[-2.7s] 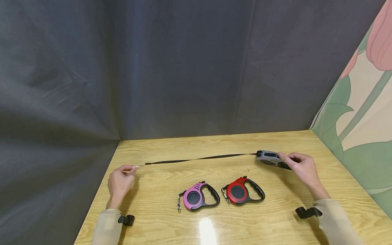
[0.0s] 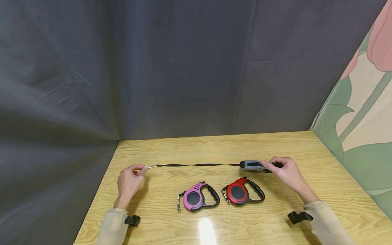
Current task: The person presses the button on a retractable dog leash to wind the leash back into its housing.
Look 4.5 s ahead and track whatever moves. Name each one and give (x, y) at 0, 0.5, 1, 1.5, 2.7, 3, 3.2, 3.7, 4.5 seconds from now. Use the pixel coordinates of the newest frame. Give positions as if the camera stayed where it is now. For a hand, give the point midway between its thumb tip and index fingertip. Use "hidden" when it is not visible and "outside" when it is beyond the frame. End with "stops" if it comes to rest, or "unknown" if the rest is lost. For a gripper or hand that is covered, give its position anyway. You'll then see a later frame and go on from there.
gray retractable dog leash: (258, 166) (256, 166) (255, 167) (255, 167) (251, 170) (250, 170) (250, 170) (249, 170) (246, 169)
left hand: (150, 168) (153, 168) (155, 168) (157, 168) (165, 170) (167, 172) stops
right hand: (270, 167) (268, 168) (267, 169) (265, 169) (261, 170) (261, 171) (260, 171) (260, 172) (256, 170)

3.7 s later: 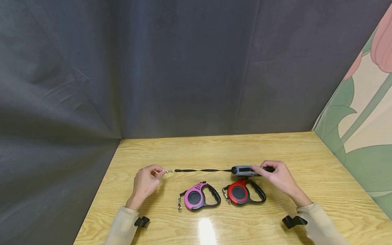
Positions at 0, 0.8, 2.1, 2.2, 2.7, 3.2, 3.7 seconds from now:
gray retractable dog leash: (251, 170) (247, 169) (242, 171) (241, 171) (237, 172) (234, 172) (231, 173)
left hand: (169, 172) (171, 172) (175, 173) (176, 173) (180, 174) (183, 174) (186, 175)
right hand: (261, 172) (258, 171) (252, 172) (251, 172) (247, 173) (244, 174) (240, 174)

